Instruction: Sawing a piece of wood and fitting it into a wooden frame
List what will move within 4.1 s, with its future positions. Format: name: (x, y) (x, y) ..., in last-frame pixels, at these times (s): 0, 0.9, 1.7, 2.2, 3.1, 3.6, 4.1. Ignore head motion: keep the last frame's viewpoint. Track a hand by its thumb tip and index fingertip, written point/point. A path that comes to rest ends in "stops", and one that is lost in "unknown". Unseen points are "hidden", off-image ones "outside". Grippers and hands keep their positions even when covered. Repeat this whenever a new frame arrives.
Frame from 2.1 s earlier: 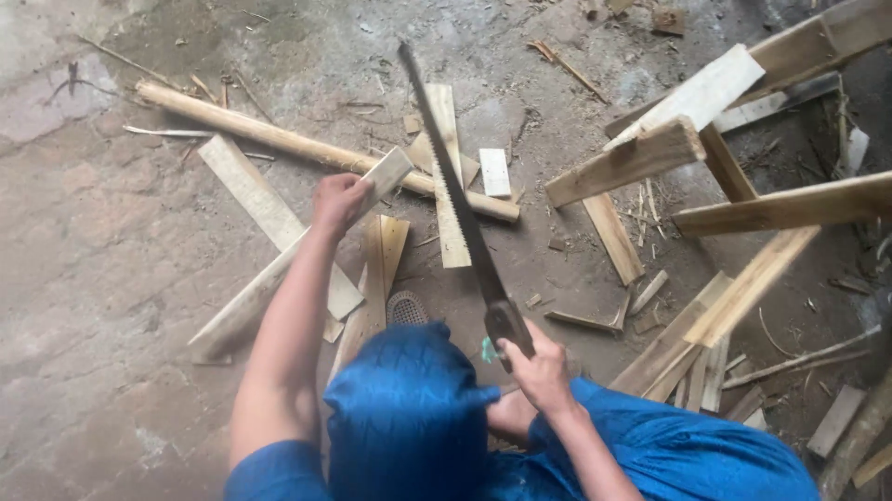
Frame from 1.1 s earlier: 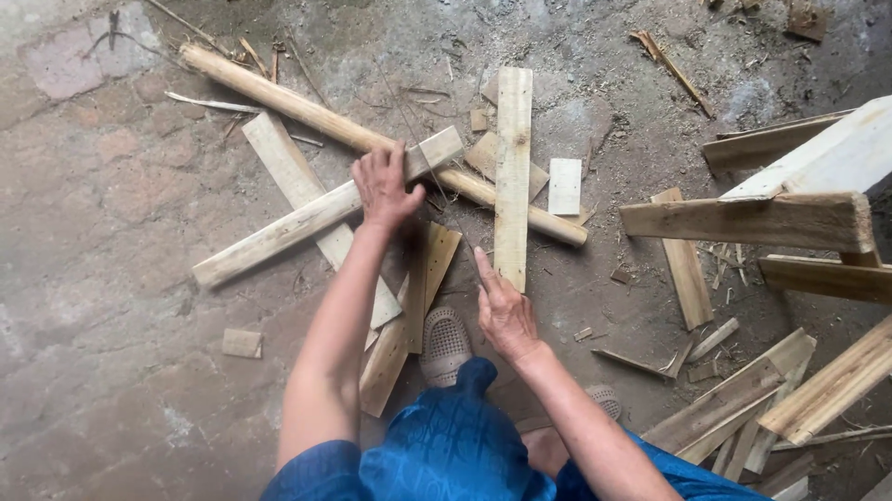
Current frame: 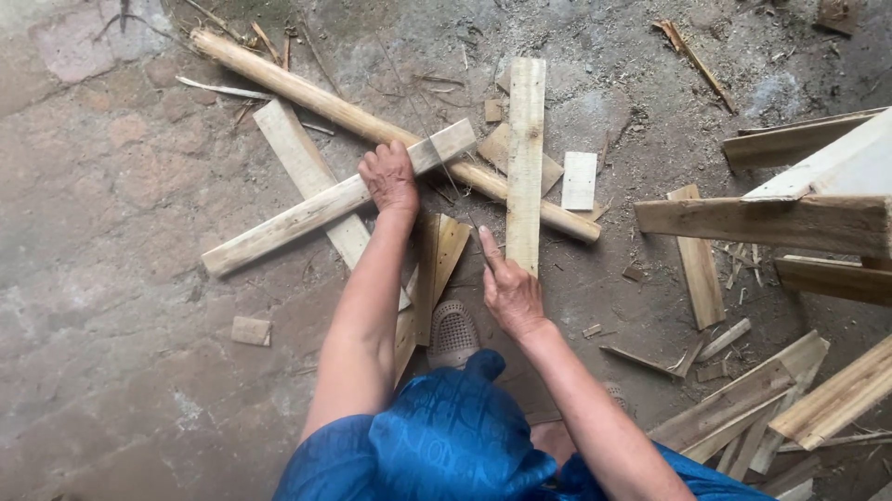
hand saw: (449, 178) (454, 202) (440, 196) (399, 125) (690, 241) outside outside
long thick pale wooden plank: (340, 199) (333, 205) (319, 205) (307, 220) (519, 94) (821, 207) (806, 215)
left hand: (398, 158)/(400, 157) (394, 162)/(396, 166) (382, 161)/(384, 166) (373, 170)/(372, 174) (523, 148)/(509, 112) (821, 230)/(832, 210) (811, 239)/(841, 205)
right hand: (486, 269)/(479, 232) (494, 300)/(486, 265) (484, 310)/(478, 272) (447, 253)/(433, 214) (611, 426)/(660, 405) (695, 480)/(750, 471) (681, 477)/(732, 471)

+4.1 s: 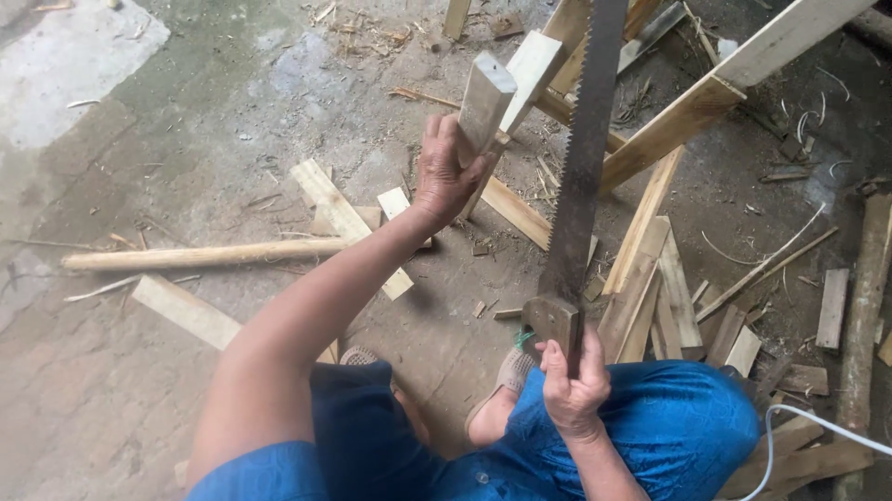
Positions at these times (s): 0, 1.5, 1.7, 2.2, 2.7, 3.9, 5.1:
hand saw: (583, 167) (576, 169) (576, 169) (572, 174) (574, 182) (566, 178) (482, 181)
long thick pale wooden plank: (471, 139) (472, 123) (474, 123) (475, 122) (476, 119) (472, 121) (260, 121)
left hand: (492, 147)/(476, 123) (489, 140)/(469, 101) (488, 139)/(469, 99) (490, 139)/(470, 99) (487, 137)/(474, 112) (485, 141)/(463, 97) (275, 126)/(266, 123)
right hand: (554, 345)/(573, 315) (551, 347)/(577, 319) (550, 346)/(577, 317) (552, 348)/(580, 319) (554, 346)/(584, 319) (552, 346)/(580, 317) (527, 348)/(544, 321)

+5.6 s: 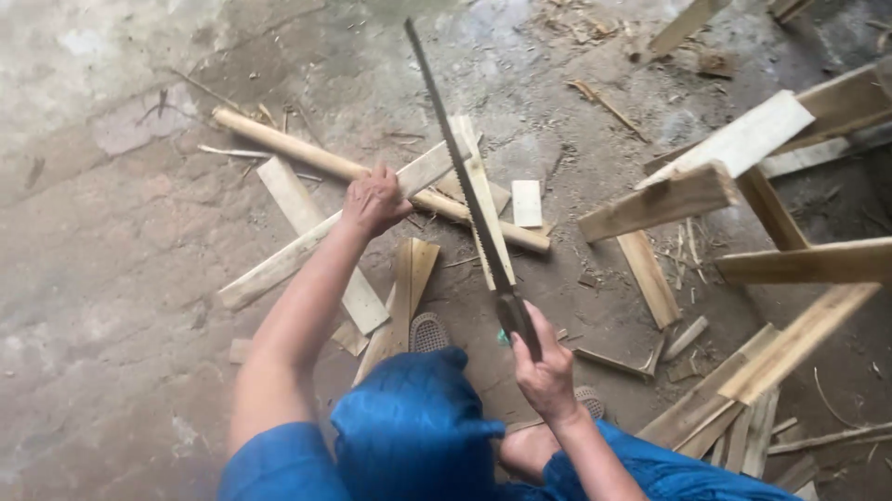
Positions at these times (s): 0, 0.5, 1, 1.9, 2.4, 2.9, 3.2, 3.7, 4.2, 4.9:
hand saw: (468, 192) (430, 222) (432, 223) (434, 210) (438, 213) (452, 198) (460, 214) (447, 219) (456, 233) (450, 227)
long thick pale wooden plank: (346, 225) (367, 243) (377, 242) (386, 237) (387, 238) (411, 223) (410, 226) (397, 240) (395, 241) (395, 247)
left hand: (400, 197)/(389, 190) (417, 226)/(403, 196) (427, 226)/(408, 196) (412, 217)/(397, 221) (401, 204)/(398, 225) (422, 194)/(419, 211) (414, 196)/(418, 215) (407, 208)/(408, 226) stops
right hand: (519, 339)/(524, 301) (480, 300)/(476, 272) (483, 300)/(478, 272) (488, 294)/(477, 263) (493, 296)/(482, 268) (505, 275)/(493, 245) (508, 290)/(492, 258) (499, 300)/(485, 269) (506, 312)/(494, 281) (496, 293)/(482, 263)

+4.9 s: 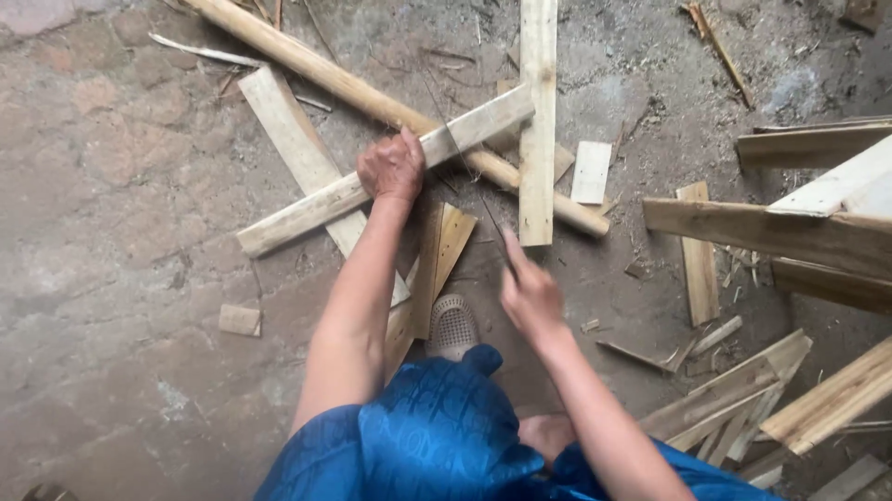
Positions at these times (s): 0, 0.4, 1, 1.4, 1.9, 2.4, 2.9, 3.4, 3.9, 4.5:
hand saw: (468, 170) (483, 212) (451, 130) (479, 210) (477, 205) (479, 204) (481, 207) (481, 211) (468, 181) (481, 218)
long thick pale wooden plank: (386, 171) (384, 176) (388, 174) (378, 171) (374, 167) (371, 162) stops
left hand: (408, 130)/(404, 151) (409, 136)/(403, 159) (411, 134)/(406, 156) (397, 132)/(396, 153) (394, 125)/(396, 146) (386, 120)/(396, 151) (392, 119)/(392, 142) (398, 116)/(396, 137) (392, 117)/(394, 137) (386, 115)/(385, 137)
right hand: (508, 265)/(502, 229) (530, 324)/(523, 289) (497, 238)/(491, 201) (531, 322)/(525, 286) (528, 323)/(521, 281) (536, 336)/(532, 290) (534, 334)/(527, 293) (526, 339)/(520, 296) (520, 307)/(512, 267) (530, 331)/(522, 287)

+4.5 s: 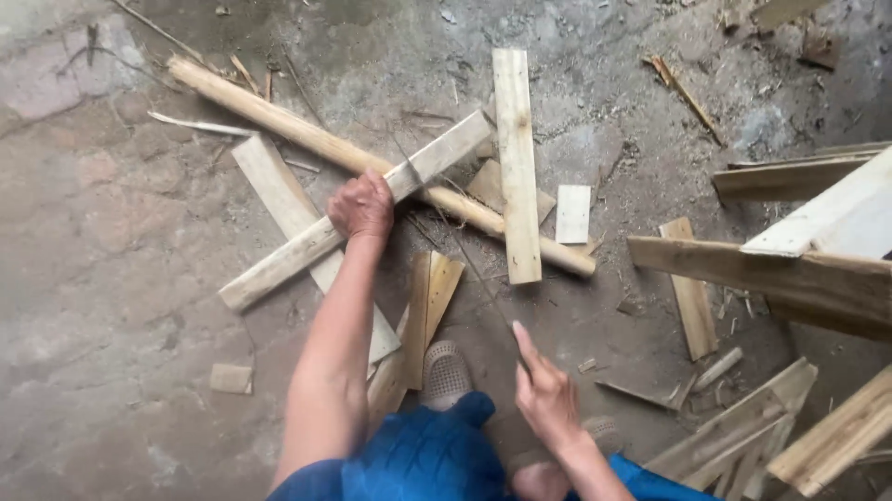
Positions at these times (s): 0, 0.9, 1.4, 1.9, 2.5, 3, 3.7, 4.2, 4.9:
hand saw: (467, 259) (483, 257) (443, 190) (454, 207) (454, 234) (459, 232) (459, 233) (462, 243) (449, 259)
long thick pale wooden plank: (358, 212) (367, 213) (373, 202) (373, 201) (361, 222) (361, 222) (374, 219) (377, 220) (366, 247)
round wooden pole: (379, 170) (379, 170) (379, 170) (379, 170) (379, 170) (366, 187) (375, 215) stops
left hand: (372, 171)/(374, 191) (378, 178)/(386, 204) (399, 166)/(395, 185) (393, 156)/(393, 174) (442, 251)/(443, 227) (467, 234)/(466, 225) (392, 168)/(386, 186) (381, 175)/(385, 190) (391, 207)/(390, 226)
right hand: (526, 367)/(513, 323) (545, 375)/(545, 334) (493, 302)/(489, 267) (503, 315)/(494, 281) (514, 325)/(506, 284) (525, 314)/(512, 274) (505, 340)/(503, 306) (516, 348)/(510, 314) (510, 371)/(501, 337)

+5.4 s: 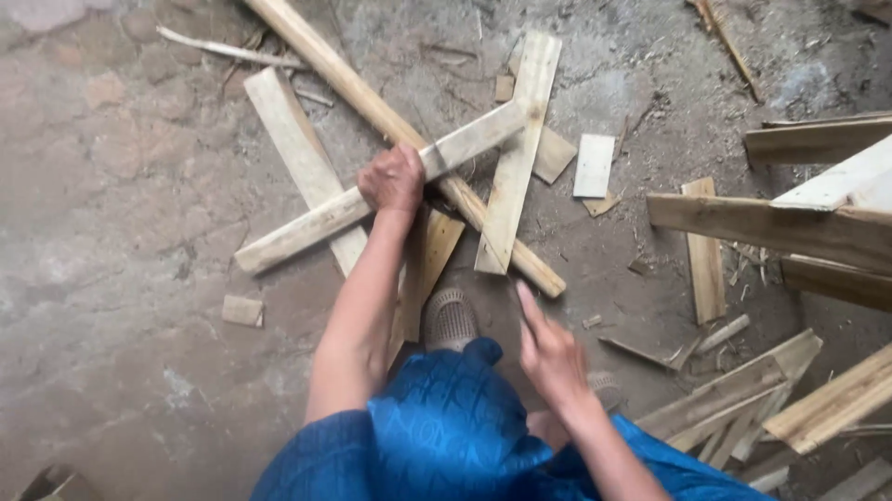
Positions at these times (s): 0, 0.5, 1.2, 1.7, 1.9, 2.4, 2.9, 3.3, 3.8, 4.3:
hand saw: (474, 216) (460, 198) (461, 206) (474, 236) (445, 177) (446, 168) (432, 154) (436, 170) (433, 159) (429, 163)
long thick pale wooden plank: (382, 188) (374, 183) (375, 200) (374, 203) (376, 197) (379, 189) (382, 198) (378, 197) (384, 203) (381, 211)
right hand: (522, 322)/(518, 283) (511, 297)/(501, 261) (509, 311)/(499, 272) (520, 340)/(512, 300) (501, 288)/(494, 253) (503, 279)/(493, 246) (484, 258)/(473, 222) (506, 294)/(496, 258) (490, 263)/(480, 229) (480, 265)/(471, 230)

